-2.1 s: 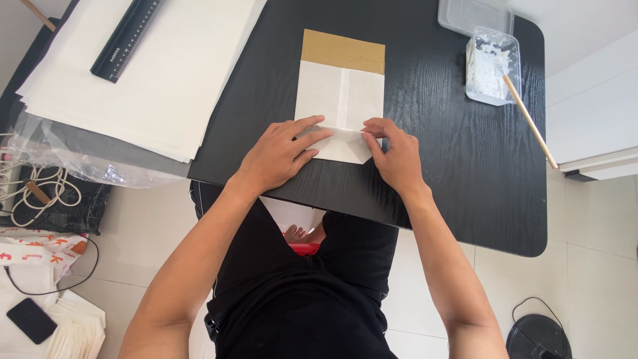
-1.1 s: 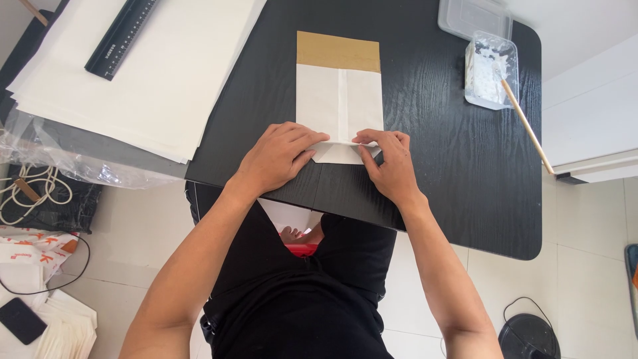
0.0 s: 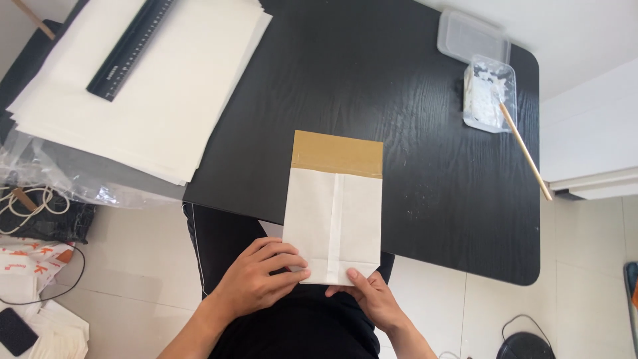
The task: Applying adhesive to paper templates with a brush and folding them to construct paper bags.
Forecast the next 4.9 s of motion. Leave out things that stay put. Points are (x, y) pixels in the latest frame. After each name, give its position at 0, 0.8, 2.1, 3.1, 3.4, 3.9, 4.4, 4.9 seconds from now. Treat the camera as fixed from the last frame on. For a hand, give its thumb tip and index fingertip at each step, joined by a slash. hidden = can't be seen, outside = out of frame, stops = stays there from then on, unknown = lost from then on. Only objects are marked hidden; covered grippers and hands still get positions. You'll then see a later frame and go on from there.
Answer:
white paper bag: (333, 227) (276, 271) (339, 248) (396, 132) (319, 19) outside outside outside
brown cardboard template: (337, 158) (196, 255) (138, 220) (292, 151) stops
black ruler: (137, 34) (137, 34) (137, 34) outside outside outside stops
left hand: (302, 273)/(307, 275) (178, 255)/(172, 251) (62, 226)/(24, 215) (170, 22)/(172, 14) (156, 23)/(163, 16) (147, 6)/outside stops
right hand: (349, 269)/(328, 286) (314, 288)/(321, 284) (373, 271)/(369, 260) (441, 174)/(454, 167) (371, 50)/(375, 50) outside outside outside

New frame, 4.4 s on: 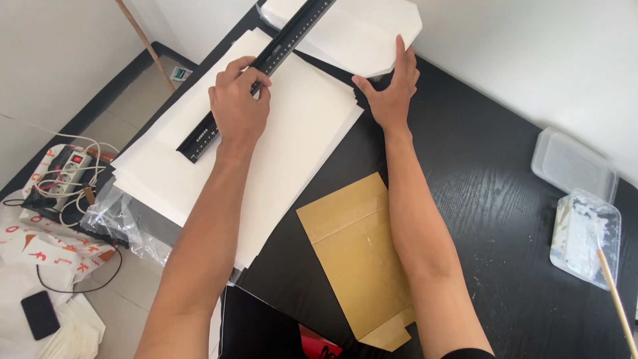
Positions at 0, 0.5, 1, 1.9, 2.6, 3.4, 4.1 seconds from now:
right hand: (354, 76)/(399, 38) (354, 71)/(396, 38) (356, 70)/(397, 35) (351, 69)/(370, 48) (352, 70)/(373, 52) (354, 67)/(389, 34) (335, 78)/(339, 81)

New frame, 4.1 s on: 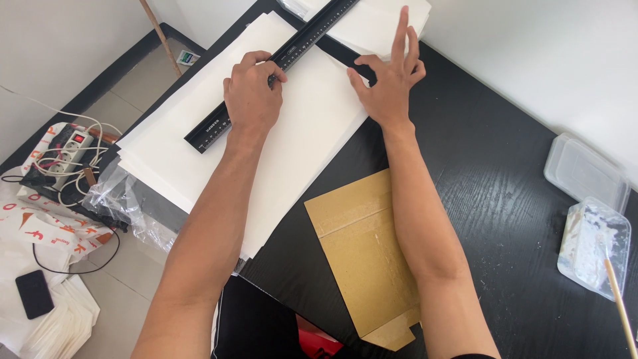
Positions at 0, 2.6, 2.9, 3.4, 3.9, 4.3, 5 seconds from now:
black ruler: (282, 58) (286, 75) (278, 85) (269, 93) (264, 92) (261, 93) (259, 95)
left hand: (271, 85)/(283, 84) (262, 97)/(286, 92) (251, 104)/(266, 102) (226, 123)/(241, 117) (226, 123)/(242, 117) (224, 122)/(240, 122) (218, 121)/(233, 124)
right hand: (352, 68)/(356, 72) outside outside (302, 213)/(293, 205) (290, 205)/(278, 196) (283, 214)/(276, 203) (237, 238)/(240, 234)

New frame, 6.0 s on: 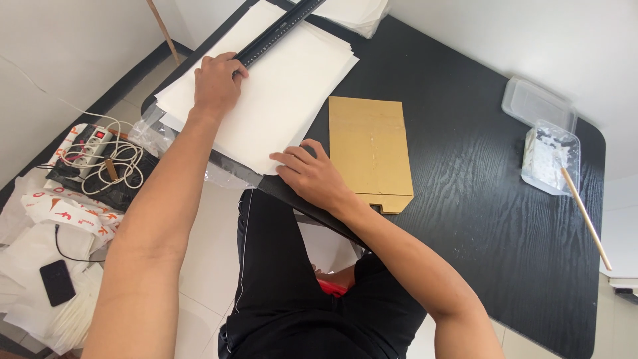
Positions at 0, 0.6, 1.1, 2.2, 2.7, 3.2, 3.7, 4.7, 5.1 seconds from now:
brown cardboard template: (370, 153) (370, 153) (370, 153) (487, 245) (559, 194) (466, 105) (433, 126) (440, 132) (441, 133)
white paper sheet: (264, 88) (263, 87) (293, 142) (368, 142) (410, 169) (418, 165) (418, 165) (431, 155) (434, 154)
left hand: (235, 75)/(245, 80) (236, 74)/(246, 80) (236, 76)/(246, 81) (396, 166)/(406, 168) (431, 210)/(437, 206) (431, 162)/(415, 170) (401, 113)/(394, 92) (411, 149)/(409, 128) (414, 170)/(413, 134)
right hand: (278, 166)/(283, 170) (291, 162)/(288, 165) (309, 204)/(312, 210) (511, 311)/(510, 295) (586, 283)/(566, 304) (480, 145)/(478, 128) (440, 156)/(445, 138) (449, 166)/(470, 150) (456, 164)/(479, 150)

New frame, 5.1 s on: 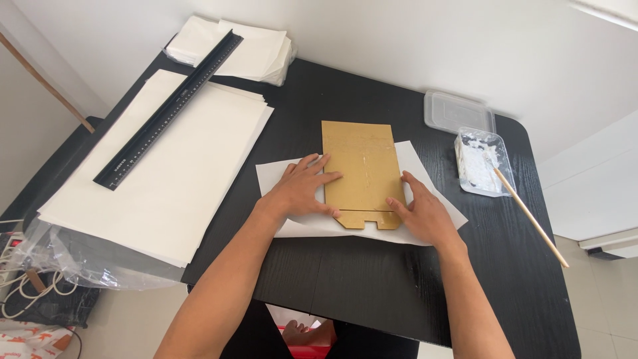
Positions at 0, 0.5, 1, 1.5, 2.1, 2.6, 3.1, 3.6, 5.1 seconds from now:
brown cardboard template: (361, 173) (364, 173) (365, 169) (364, 169) (373, 178) (371, 178) (377, 182) (367, 184) (360, 186)
white paper sheet: (356, 199) (346, 233) (345, 220) (345, 223) (355, 220) (350, 224) (360, 217) (351, 207) (351, 207)
left hand: (346, 217)/(339, 175) (338, 221)/(332, 172) (335, 217)/(324, 174) (343, 225)/(326, 171) (340, 213)/(332, 182) (331, 196)/(328, 177) (334, 203)/(329, 180) (326, 196)/(326, 184) (330, 171)/(322, 156)
right hand: (387, 198)/(407, 176) (408, 192)/(420, 176) (410, 197)/(411, 180) (409, 201)/(408, 181) (417, 199)/(418, 179) (393, 197)/(406, 171) (395, 199)/(412, 178) (402, 194)/(403, 172) (404, 193)/(401, 176)

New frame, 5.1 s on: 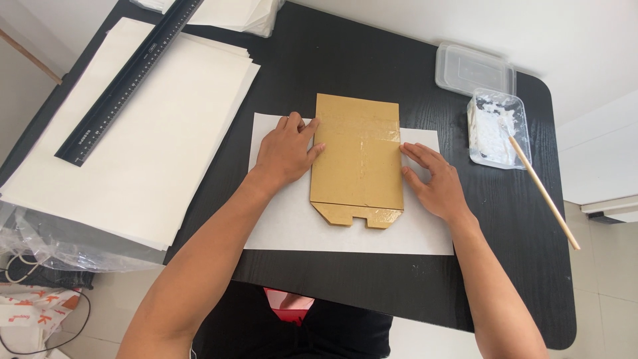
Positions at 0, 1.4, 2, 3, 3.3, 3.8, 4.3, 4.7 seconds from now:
left hand: (323, 142)/(315, 124) (308, 155)/(308, 133) stops
right hand: (405, 167)/(403, 147) (397, 169)/(399, 152) (398, 175)/(396, 152) (394, 175)/(394, 151) stops

